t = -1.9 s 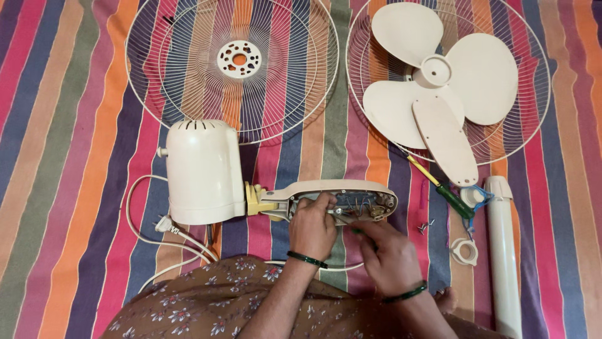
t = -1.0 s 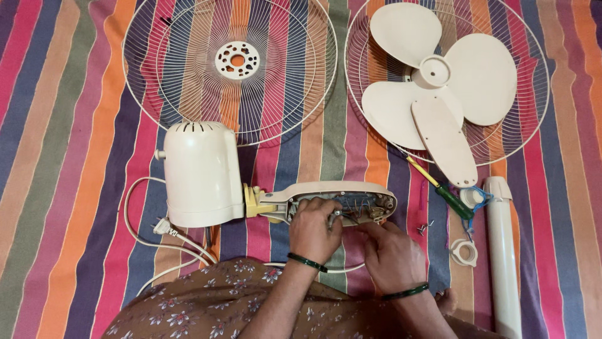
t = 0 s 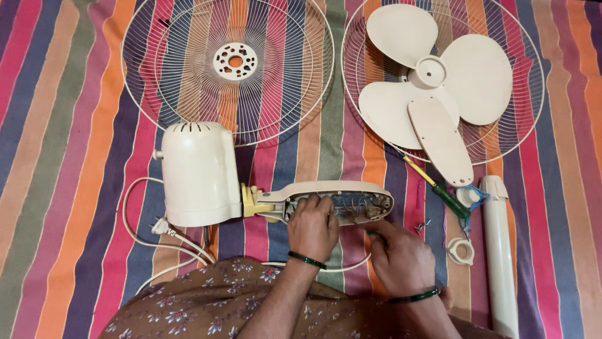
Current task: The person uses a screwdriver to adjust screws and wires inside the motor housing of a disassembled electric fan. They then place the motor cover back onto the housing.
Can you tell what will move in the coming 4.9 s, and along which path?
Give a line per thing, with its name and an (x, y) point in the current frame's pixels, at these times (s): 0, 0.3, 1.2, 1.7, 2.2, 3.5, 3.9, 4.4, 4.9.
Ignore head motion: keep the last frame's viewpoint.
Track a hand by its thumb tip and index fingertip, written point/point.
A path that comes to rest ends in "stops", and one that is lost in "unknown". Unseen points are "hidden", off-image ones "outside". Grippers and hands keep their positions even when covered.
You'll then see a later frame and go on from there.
green-handled screwdriver: (371, 234) (371, 229) (360, 230) (355, 222) (352, 224) (352, 232) (349, 226) (360, 230) (358, 231)
left hand: (331, 216)/(329, 210) (333, 213)/(329, 204) (332, 209)/(329, 205) (320, 210)/(324, 202) stops
right hand: (374, 237)/(369, 227) (374, 236)/(369, 224) (364, 233)/(360, 225) (360, 227)/(354, 215) (359, 230)/(353, 219) (356, 240)/(351, 224) (357, 237)/(348, 216) (365, 239)/(360, 224) (365, 239)/(357, 222)

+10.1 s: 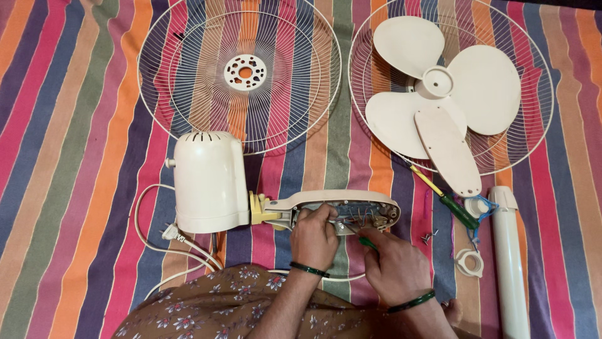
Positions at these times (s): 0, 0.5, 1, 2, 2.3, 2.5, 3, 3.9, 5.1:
left hand: (325, 224)/(333, 215) (336, 228)/(336, 215) (334, 222)/(334, 216) (323, 223)/(332, 212) (323, 225)/(331, 217) (324, 225)/(333, 218) (339, 224)/(333, 215) (333, 220)/(331, 214) (333, 220)/(333, 213)

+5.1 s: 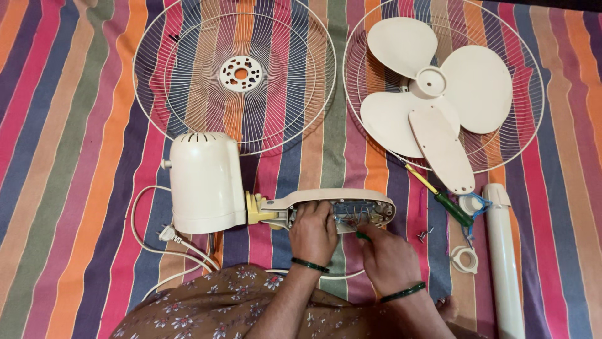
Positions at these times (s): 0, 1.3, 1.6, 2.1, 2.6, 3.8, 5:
left hand: (329, 218)/(329, 212) (334, 219)/(329, 212) (334, 218)/(330, 211) (334, 218)/(330, 212) (329, 217)/(329, 208) (322, 224)/(329, 205) (316, 223)/(328, 202)
right hand: (363, 240)/(361, 231) (368, 238)/(368, 227) (374, 239)/(374, 229) (367, 236)/(367, 230) (367, 238)/(366, 230) (360, 238)/(359, 223) (363, 238)/(364, 227)

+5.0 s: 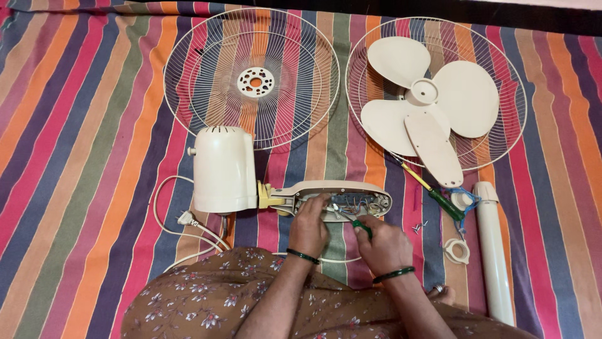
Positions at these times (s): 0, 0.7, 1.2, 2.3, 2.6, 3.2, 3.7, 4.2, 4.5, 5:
green-handled screwdriver: (357, 223) (352, 220) (346, 222) (338, 215) (340, 220) (345, 222) (347, 230) (355, 235) (371, 240) (399, 243)
cream fan motor housing with open switch arm: (248, 188) (247, 189) (250, 192) (253, 195) (252, 195) (252, 195) (252, 190) (250, 192) (257, 199) (270, 209)
left hand: (316, 216)/(327, 195) (294, 202)/(302, 190) (320, 207)/(323, 205) (321, 215)/(323, 214) (322, 215)/(323, 214) (322, 216)/(324, 213) (321, 217)/(322, 214) (316, 206)/(311, 181) (314, 202)/(316, 188) (328, 204)/(322, 200)
right hand: (357, 227)/(359, 219) (354, 225)/(353, 214) (348, 227)/(347, 216) (341, 229)/(340, 218) (341, 224)/(343, 217) (347, 225)/(348, 218) (348, 236)/(349, 222) (360, 240)/(354, 231) (371, 247)/(368, 234) (397, 239)/(395, 231)

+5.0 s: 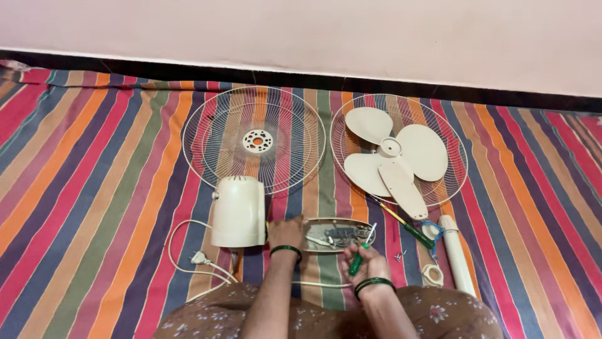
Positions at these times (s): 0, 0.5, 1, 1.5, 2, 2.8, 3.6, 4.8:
green-handled screwdriver: (363, 250) (362, 274) (361, 256) (380, 205) (352, 208) (341, 230) (339, 226) (351, 225)
cream fan motor housing with open switch arm: (259, 229) (238, 243) (254, 234) (258, 218) (250, 214) (251, 221) stops
left hand: (306, 222)/(301, 221) (287, 223)/(278, 228) (301, 224)/(295, 225) (308, 211)/(307, 199) (323, 224)/(321, 214) (320, 222)/(322, 220) (321, 223)/(323, 218) (325, 227)/(323, 219)
right hand: (361, 248)/(359, 241) (359, 272)/(358, 260) (360, 262)/(354, 250) (386, 215)/(383, 206) (351, 209)/(355, 207) (344, 235)/(344, 229) (343, 230)/(344, 224) (357, 226)/(360, 222)

